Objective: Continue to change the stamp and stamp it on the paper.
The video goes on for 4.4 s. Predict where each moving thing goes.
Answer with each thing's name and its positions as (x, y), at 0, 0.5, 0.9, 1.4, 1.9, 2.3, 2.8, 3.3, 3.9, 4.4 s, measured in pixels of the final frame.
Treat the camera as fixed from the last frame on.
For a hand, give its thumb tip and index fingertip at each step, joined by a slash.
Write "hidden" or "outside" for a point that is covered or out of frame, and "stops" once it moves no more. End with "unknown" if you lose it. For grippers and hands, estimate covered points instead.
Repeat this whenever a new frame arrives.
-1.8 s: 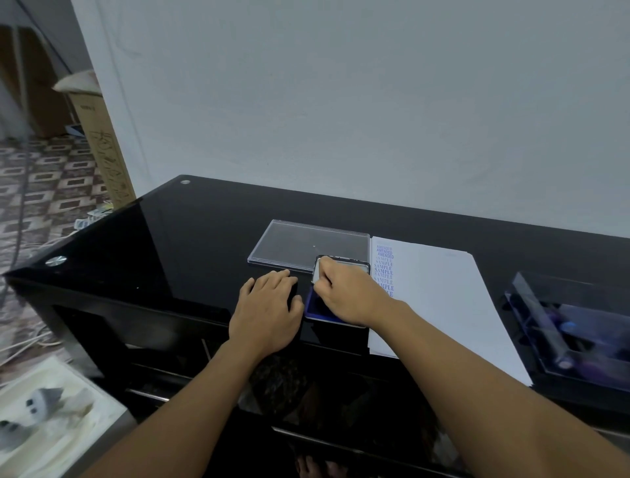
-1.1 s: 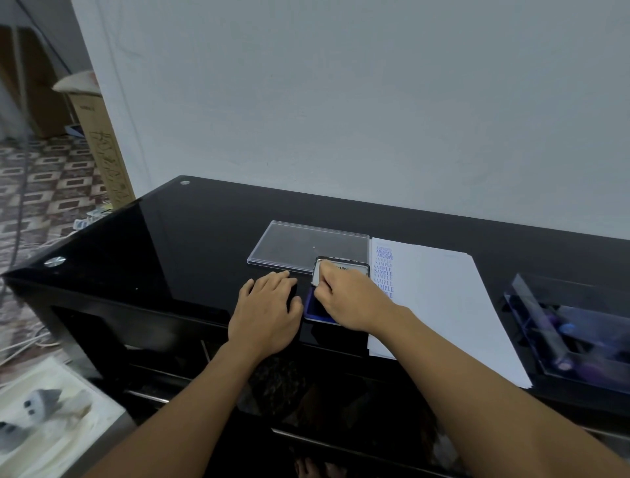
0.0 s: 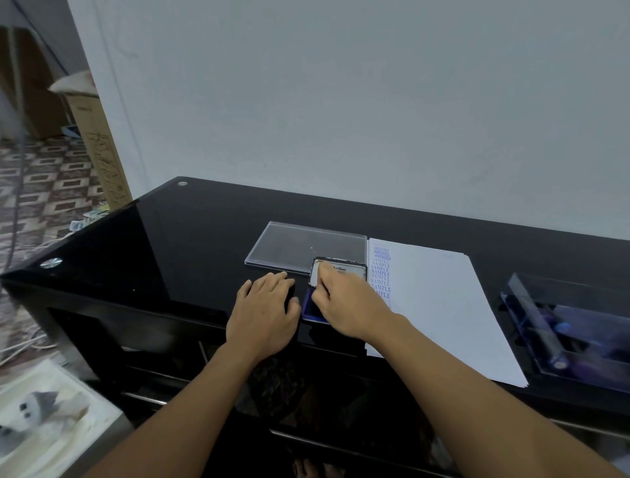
black rubber stamp with dark blue handle: hidden (328, 280) (374, 287) (390, 319) (382, 320) (376, 318) hidden hidden hidden hidden
left hand: (294, 294)/(292, 274) (294, 292)/(293, 276) (331, 278)/(331, 258) (345, 295)/(347, 273) (343, 298)/(346, 276) (343, 303)/(345, 281) (345, 304)/(346, 282) (346, 305)/(348, 283) (343, 309)/(340, 284) (359, 330)/(329, 267)
right hand: (316, 284)/(326, 290) (321, 278)/(327, 287) (368, 278)/(371, 286) (386, 300)/(393, 311) (377, 306)/(384, 316) (374, 309)/(385, 320) (373, 310)/(382, 317) (374, 311)/(385, 318) (374, 312)/(385, 319) (376, 305)/(384, 313)

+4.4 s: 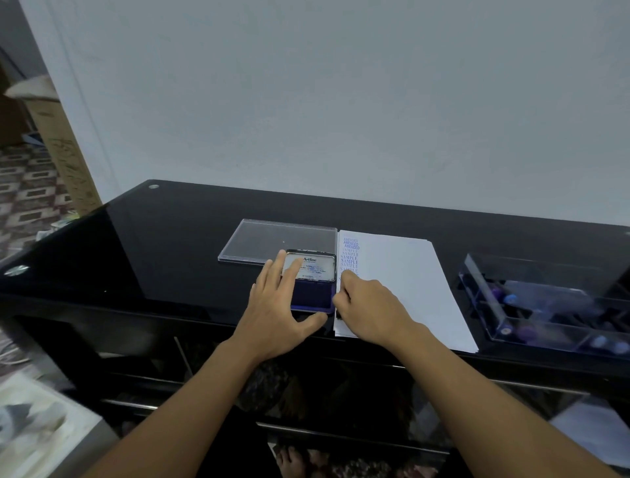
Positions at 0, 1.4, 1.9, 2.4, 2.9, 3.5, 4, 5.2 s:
black rubber stamp with dark blue handle: hidden hidden hidden (359, 281) (342, 268) (304, 270) (302, 279) hidden
left hand: (325, 312)/(297, 257) (322, 314)/(283, 250) (323, 314)/(285, 252) (289, 280)/(271, 249) (270, 277)/(265, 264) (265, 281)/(276, 270) stops
right hand: (341, 289)/(348, 295) (341, 293)/(350, 300) (340, 294)/(350, 301) (365, 256)/(363, 270) (345, 246)/(348, 254) (297, 257)/(305, 265) (297, 265)/(306, 271) (296, 271)/(303, 273)

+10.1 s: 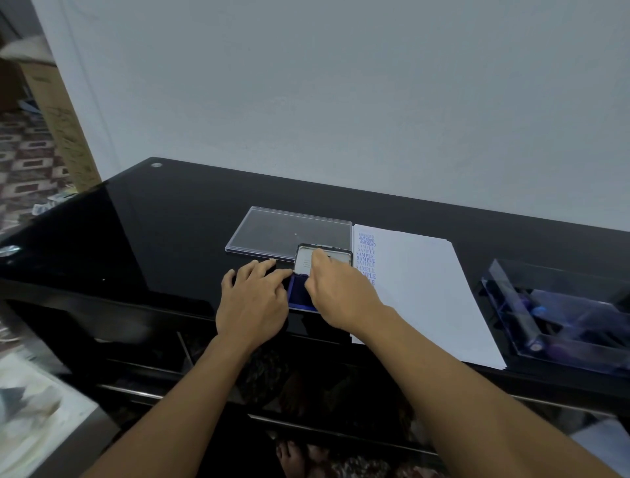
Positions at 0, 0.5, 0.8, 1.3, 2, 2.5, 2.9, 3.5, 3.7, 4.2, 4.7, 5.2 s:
black rubber stamp with dark blue handle: hidden hidden hidden hidden hidden hidden (358, 265) (373, 315) (373, 317) (368, 321) hidden hidden
left hand: (276, 282)/(288, 265) (277, 282)/(288, 266) (276, 282)/(289, 265) (276, 282)/(288, 265) (277, 281)/(289, 264) (278, 272)/(289, 261) (309, 268)/(304, 242) (347, 323)/(316, 261) (348, 324)/(316, 263) (352, 328)/(318, 264) stops
right hand: (311, 272)/(320, 273) (312, 266)/(320, 269) (312, 272)/(319, 276) (313, 272)/(320, 274) (313, 271)/(320, 273) (314, 268)/(321, 270) (361, 246)/(361, 258) (370, 295)/(379, 308) (366, 297)/(377, 311) (361, 306)/(375, 319) (362, 310)/(375, 312) (361, 316)/(367, 315)

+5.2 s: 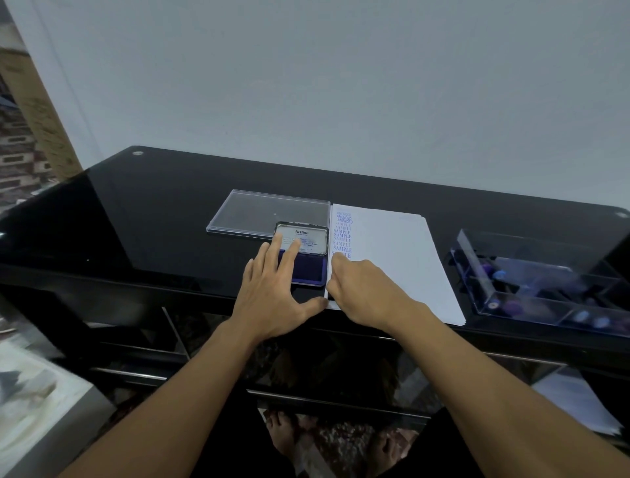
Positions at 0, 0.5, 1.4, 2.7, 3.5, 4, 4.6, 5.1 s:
black rubber stamp with dark blue handle: hidden hidden hidden hidden hidden (365, 266) (406, 256) (477, 249)
left hand: (327, 297)/(294, 238) (328, 297)/(294, 237) (329, 299)/(286, 230) (330, 299)/(287, 231) (331, 297)/(287, 232) (325, 290)/(288, 229) (308, 240)/(294, 206) (369, 220)/(363, 200)
right hand: (333, 282)/(338, 282) (327, 290)/(339, 287) (334, 285)/(343, 284) (330, 285)/(344, 284) (332, 279)/(341, 280) (371, 245)/(372, 258) (410, 233)/(411, 248) (490, 226)/(477, 239)

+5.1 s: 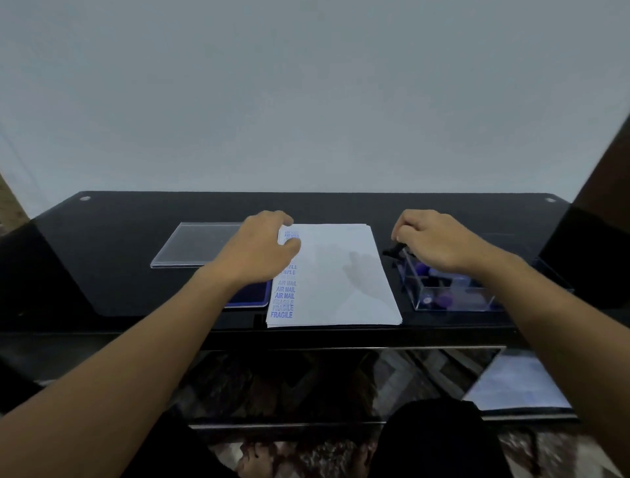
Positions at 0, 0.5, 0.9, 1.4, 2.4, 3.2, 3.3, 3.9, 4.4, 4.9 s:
black rubber stamp with dark blue handle: (396, 250) (460, 228) (442, 248) hidden hidden hidden hidden hidden hidden hidden
black rubber stamp with light blue cap: (503, 293) (503, 293) (503, 293) (503, 293) (497, 273) (384, 236) (359, 239) (251, 262) (232, 276) hidden
left hand: (295, 236)/(292, 218) (390, 229)/(384, 213) (424, 241)/(416, 225) (467, 253)/(460, 237) (484, 268)/(473, 258) (334, 229)/(329, 213) (309, 232)/(306, 216) (199, 261)/(198, 248) (197, 275)/(197, 258) (198, 280)/(196, 261)
right hand: (402, 228)/(395, 241) (469, 211)/(458, 217) (445, 244)/(437, 247) (498, 250)/(494, 258) (492, 273)/(512, 280) (386, 221)/(393, 235) (364, 222)/(378, 237) (241, 241)/(266, 252) (225, 260)/(241, 266) (220, 263)/(234, 267)

